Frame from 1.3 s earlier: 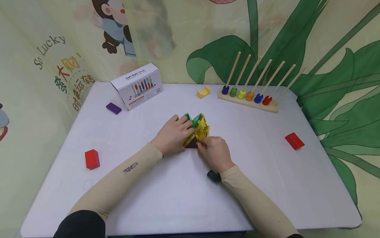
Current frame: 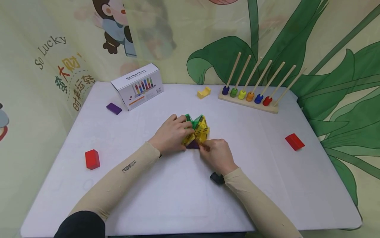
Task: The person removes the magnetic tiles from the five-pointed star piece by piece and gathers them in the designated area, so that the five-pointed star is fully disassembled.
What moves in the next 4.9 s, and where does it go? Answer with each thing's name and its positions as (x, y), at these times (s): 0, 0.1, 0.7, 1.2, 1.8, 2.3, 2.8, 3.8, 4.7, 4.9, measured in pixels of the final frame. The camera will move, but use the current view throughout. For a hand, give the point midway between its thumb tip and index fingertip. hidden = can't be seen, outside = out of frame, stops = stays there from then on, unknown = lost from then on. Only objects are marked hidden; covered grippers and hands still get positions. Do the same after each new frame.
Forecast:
yellow triangular magnetic tile: (201, 138) (201, 137) (226, 147) (230, 145) (234, 144) stops
yellow triangular magnetic tile: (189, 139) (189, 139) (189, 139) (189, 139) (187, 139) (187, 139) (187, 149) (171, 189) stops
right hand: (200, 148) (200, 148) (229, 153) (226, 144) (190, 141) (193, 145) (195, 152) (189, 145) (192, 139) (191, 142)

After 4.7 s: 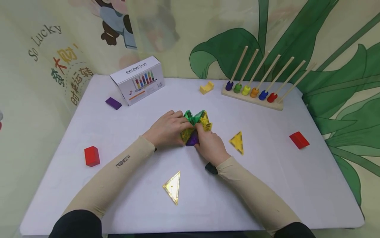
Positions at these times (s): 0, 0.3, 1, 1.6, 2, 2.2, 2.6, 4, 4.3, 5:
purple triangular magnetic tile: (192, 140) (193, 141) (198, 174) stops
left hand: (188, 136) (188, 137) (189, 136) (189, 137) (190, 136) (189, 134) (181, 115) (181, 123) (180, 123) (177, 125)
right hand: (194, 136) (194, 139) (199, 169) (197, 164) (196, 159) (195, 155) (190, 147) (193, 141) (195, 139) (196, 135)

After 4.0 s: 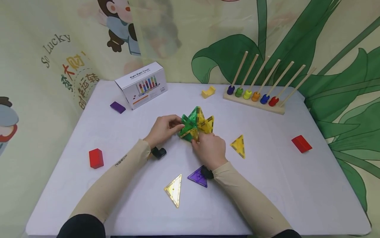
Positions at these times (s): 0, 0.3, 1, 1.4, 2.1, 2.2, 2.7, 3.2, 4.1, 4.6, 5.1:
yellow triangular magnetic tile: hidden hidden (196, 134) (196, 134) (198, 133) (199, 133) (201, 134) (207, 136) (224, 161) (226, 154) (226, 154)
left hand: (183, 125) (182, 126) (179, 128) (179, 129) (184, 129) (186, 131) stops
right hand: (195, 143) (196, 142) (197, 138) (197, 137) (199, 138) (197, 138) (197, 137) (206, 145) (224, 160) (198, 136) (193, 132)

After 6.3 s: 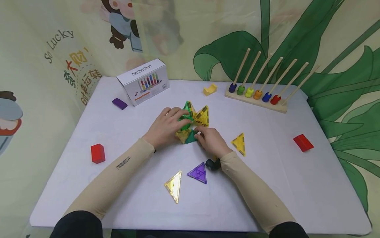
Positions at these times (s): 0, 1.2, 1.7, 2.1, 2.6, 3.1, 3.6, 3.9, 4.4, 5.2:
yellow triangular magnetic tile: (183, 136) (156, 144) stops
teal triangular magnetic tile: (191, 138) (187, 153) (186, 159) stops
green triangular magnetic tile: hidden (185, 126) (185, 126) (185, 126) (185, 125) (185, 124) (188, 126) (190, 126) (193, 126) (197, 124)
left hand: (186, 131) (153, 137) (169, 121) (180, 110) (182, 111) (184, 111) (181, 114) (180, 116) (178, 118) (177, 120)
right hand: (193, 135) (188, 149) (187, 149) (189, 142) (182, 137) (183, 134) (189, 135) (192, 136) (195, 132) (198, 128)

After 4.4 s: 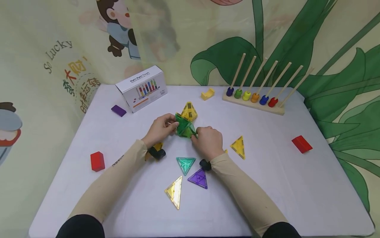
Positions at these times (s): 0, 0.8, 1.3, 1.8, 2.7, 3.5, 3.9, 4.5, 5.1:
green triangular magnetic tile: (192, 130) (196, 128) (195, 127) (196, 127) (211, 123) (220, 122) stops
light green triangular magnetic tile: (186, 133) (189, 132) (191, 131) (191, 131) (191, 131) (191, 131) (190, 132) (194, 135) (195, 136)
left hand: (177, 123) (176, 125) (184, 129) stops
right hand: (195, 137) (197, 132) (196, 131) (196, 130) (213, 130) (199, 127) (191, 127) (195, 129) (197, 131)

